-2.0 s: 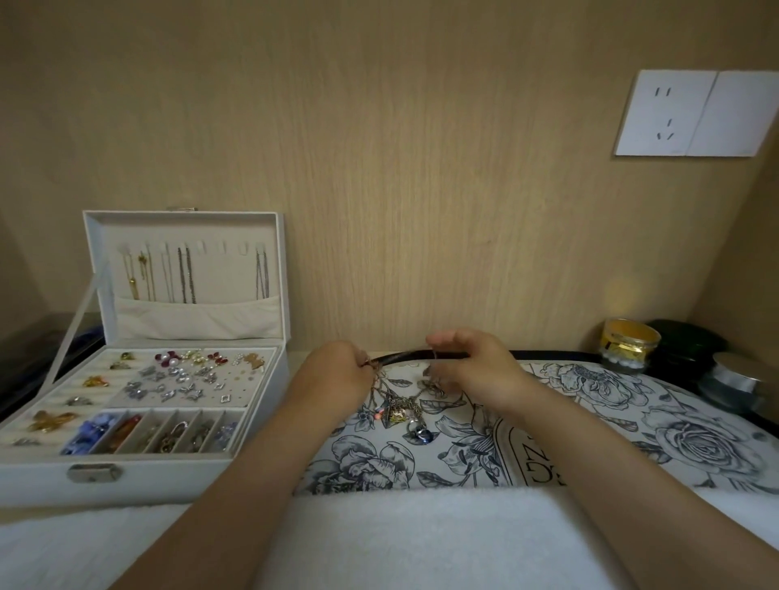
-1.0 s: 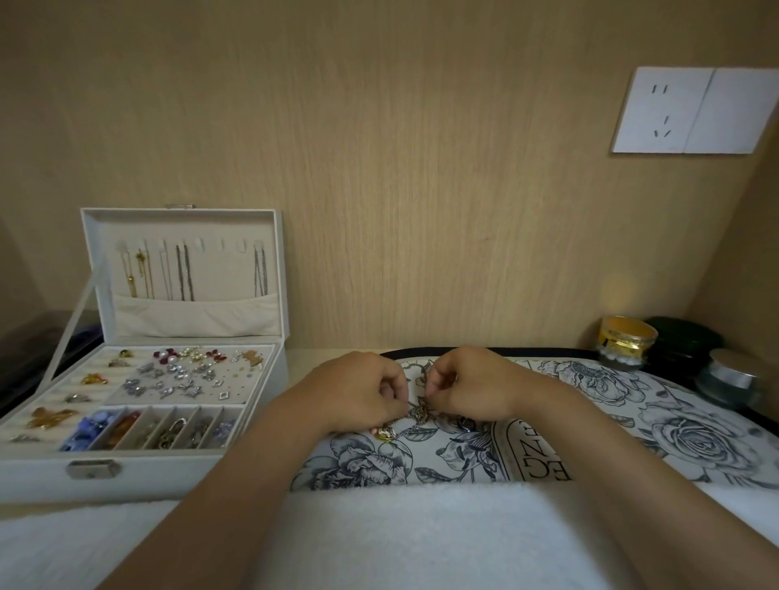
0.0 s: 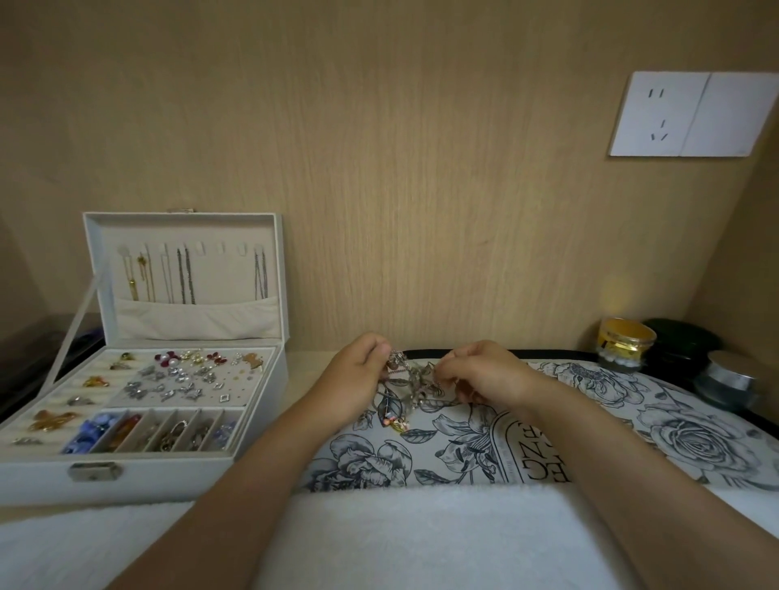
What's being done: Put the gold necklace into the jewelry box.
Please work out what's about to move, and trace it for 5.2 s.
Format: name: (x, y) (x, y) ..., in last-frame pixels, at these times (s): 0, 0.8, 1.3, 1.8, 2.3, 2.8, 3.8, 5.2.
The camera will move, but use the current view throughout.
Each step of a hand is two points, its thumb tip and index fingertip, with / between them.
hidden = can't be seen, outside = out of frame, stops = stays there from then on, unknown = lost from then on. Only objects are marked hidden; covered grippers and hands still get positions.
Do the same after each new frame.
tangled gold necklace chains with charms: (407, 392) (407, 378) (438, 395) (426, 402) (418, 398) (412, 399) (416, 401) (409, 402)
left hand: (386, 343)/(395, 360) (386, 346)/(394, 357) (413, 362)/(411, 349) (401, 359)/(405, 363) (393, 350)/(402, 378) (394, 346)/(405, 365) (406, 358)/(406, 362) (401, 371)/(407, 354)
right hand: (433, 375)/(438, 385) (414, 367)/(439, 362) (421, 359)/(413, 358) (424, 372)/(414, 369) (426, 352)/(424, 371) (410, 383)/(419, 390) (401, 391)/(425, 385) (433, 345)/(427, 345)

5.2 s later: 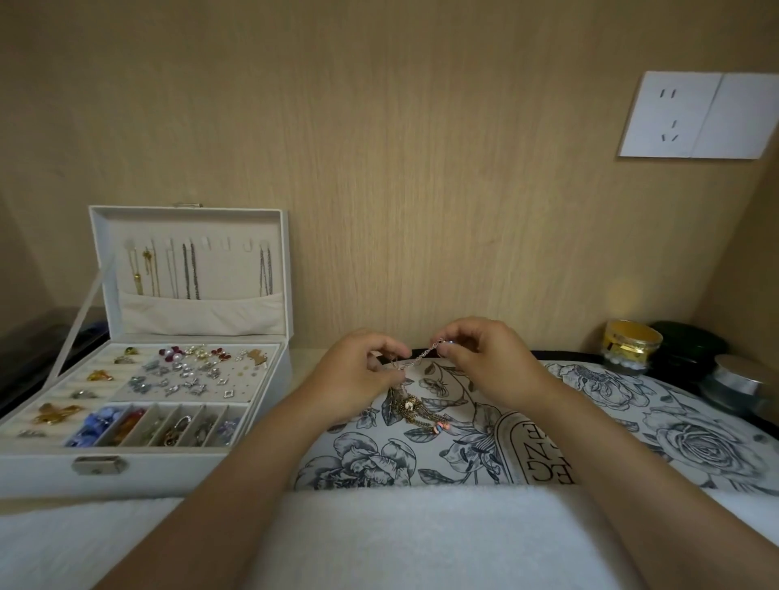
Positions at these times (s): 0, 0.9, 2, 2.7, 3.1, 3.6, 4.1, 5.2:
tangled gold necklace chains with charms: (414, 401) (397, 392) (424, 364) (417, 381) (418, 376) (406, 381) (402, 379) (389, 379)
left hand: (406, 370)/(412, 353) (394, 357)/(396, 363) (401, 354)/(410, 376) (400, 374)/(418, 384) (412, 359)/(420, 375) (404, 353)/(414, 364) (421, 369)/(420, 356) (388, 338)/(392, 348)
right hand: (438, 344)/(432, 344) (452, 367)/(450, 379) (442, 343)/(441, 350) (427, 359)/(429, 384) (429, 356)/(425, 362) (418, 378)/(412, 377) (426, 363)/(413, 366) (423, 360)/(415, 367)

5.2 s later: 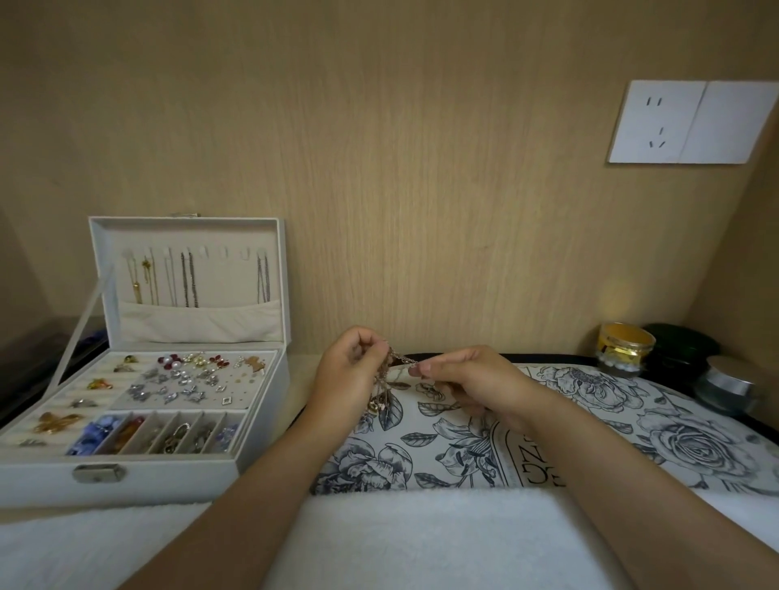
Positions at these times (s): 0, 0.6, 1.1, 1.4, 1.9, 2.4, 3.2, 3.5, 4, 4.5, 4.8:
tangled gold necklace chains with charms: (385, 384) (394, 385) (414, 384) (448, 387) (454, 397) (431, 407) (428, 415) (428, 414) (416, 400) (422, 398) (427, 399)
left hand: (383, 344)/(388, 353) (400, 343)/(404, 367) (438, 331)/(438, 349) (455, 329)/(443, 353) (420, 350)/(412, 372) (384, 355)/(382, 379) (382, 378)/(408, 363) (405, 390)/(408, 388) (396, 364)/(405, 366) (389, 369)/(397, 353) (395, 372)/(396, 374)
right hand: (418, 365)/(411, 372) (429, 386)/(430, 388) (432, 351)/(427, 354) (447, 337)/(429, 355) (431, 381)/(434, 374) (433, 392)/(431, 399) (417, 380)/(415, 388) (416, 369)/(416, 376) (404, 387)/(395, 384) (411, 363)/(408, 369) (419, 360)/(426, 385)

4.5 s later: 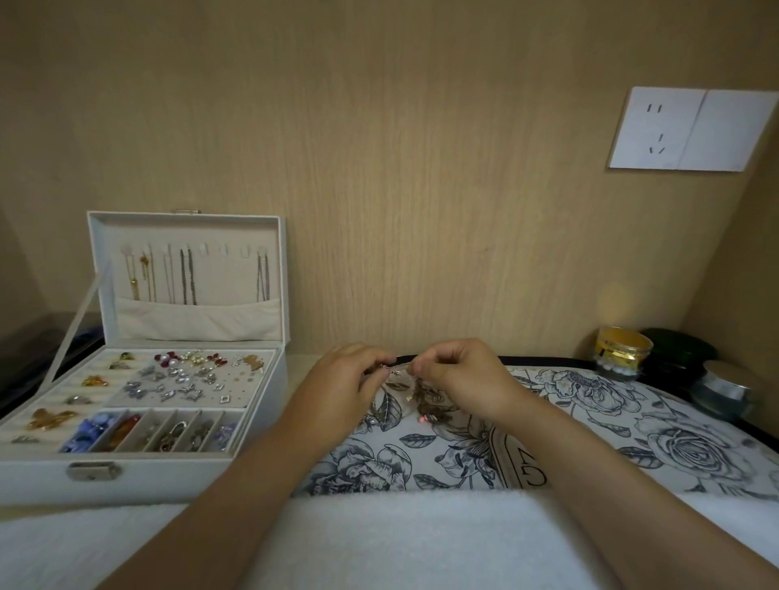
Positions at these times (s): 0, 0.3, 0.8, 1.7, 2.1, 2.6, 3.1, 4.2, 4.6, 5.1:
tangled gold necklace chains with charms: (422, 399) (427, 400) (426, 401) (439, 413) (437, 402) (404, 403) (411, 386) (424, 404) (421, 394) (423, 386)
silver necklace with dark round pendant: hidden hidden hidden (368, 409) (374, 411) (376, 403) hidden (312, 411) stops
left hand: (389, 369)/(397, 354) (395, 372)/(397, 374) (386, 360)/(394, 374) (319, 319)/(332, 333) (348, 349)/(353, 369) (379, 400)/(383, 397) (340, 350)/(352, 349) (413, 395)/(417, 375) (382, 361)/(386, 371) (382, 361)/(381, 366)
right hand: (412, 363)/(408, 369) (420, 360)/(427, 386) (409, 357)/(423, 392) (432, 387)/(464, 410) (461, 376)/(478, 393) (413, 399)/(406, 397) (432, 388)/(437, 397) (413, 377)/(411, 386) (415, 386)/(410, 384) (424, 353)/(419, 360)

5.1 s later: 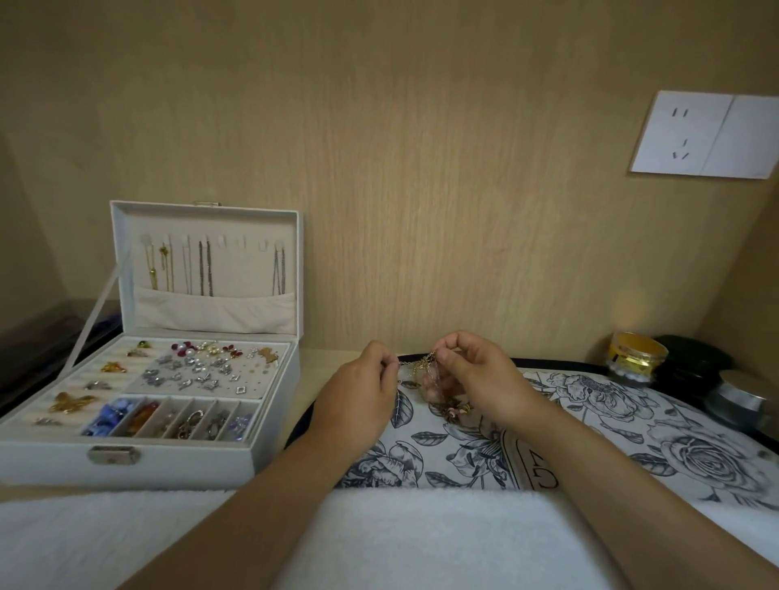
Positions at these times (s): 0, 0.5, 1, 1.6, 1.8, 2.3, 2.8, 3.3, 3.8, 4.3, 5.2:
tangled gold necklace chains with charms: (436, 384) (430, 384) (444, 387) (443, 395) (430, 391) (454, 409) (477, 404) (456, 398) stops
left hand: (396, 358)/(394, 363) (391, 354)/(389, 356) (398, 368)/(398, 368) (381, 388)/(415, 388) (384, 395)/(411, 375) (390, 378)/(405, 374) (472, 402)/(476, 392) (441, 357)/(454, 366) (424, 357)/(438, 363) (451, 358)/(451, 370) (451, 352)/(453, 364)
right hand: (437, 352)/(432, 359) (413, 406)/(430, 387) (432, 351)/(423, 363) (439, 376)/(435, 378) (438, 375)/(429, 361) (468, 394)/(467, 398) (477, 381)/(479, 388) (457, 386)/(456, 395) (467, 379)/(452, 366) (448, 375)/(472, 366) (450, 376)/(454, 368)

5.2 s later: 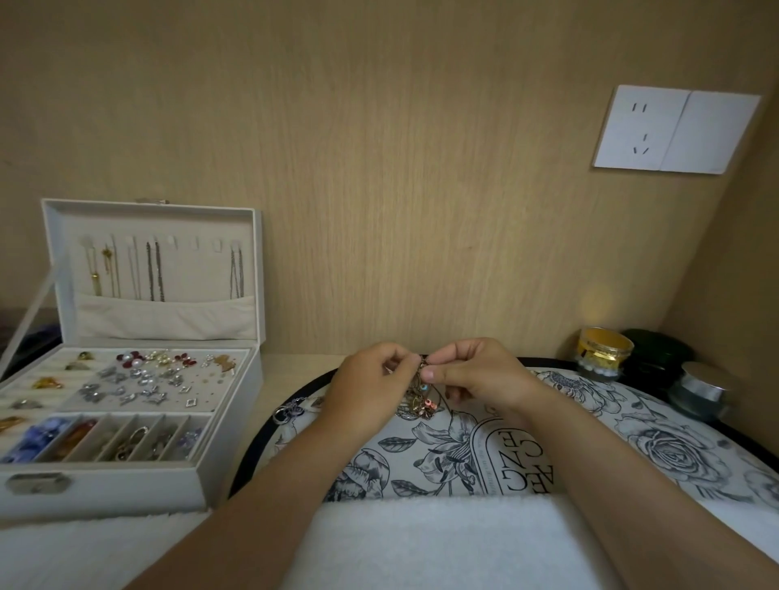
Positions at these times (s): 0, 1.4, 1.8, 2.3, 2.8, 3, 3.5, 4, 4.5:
tangled gold necklace chains with charms: (421, 397) (425, 387) (414, 387) (424, 370) (421, 391) (424, 382) (413, 390) (417, 388) (415, 400)
left hand: (418, 353)/(421, 366) (398, 353)/(391, 363) (392, 374)/(399, 364) (394, 380)/(400, 388) (382, 394)/(386, 402) (424, 359)/(427, 351) (414, 355)/(414, 356) (384, 328)/(383, 342) (403, 331)/(405, 346)
right hand: (418, 378)/(422, 370) (445, 361)/(447, 349) (428, 385)/(426, 372) (455, 334)/(446, 356) (460, 318)/(444, 330) (448, 318)/(430, 330) (449, 316)/(434, 332) (443, 318)/(434, 339) (437, 329)/(452, 358)

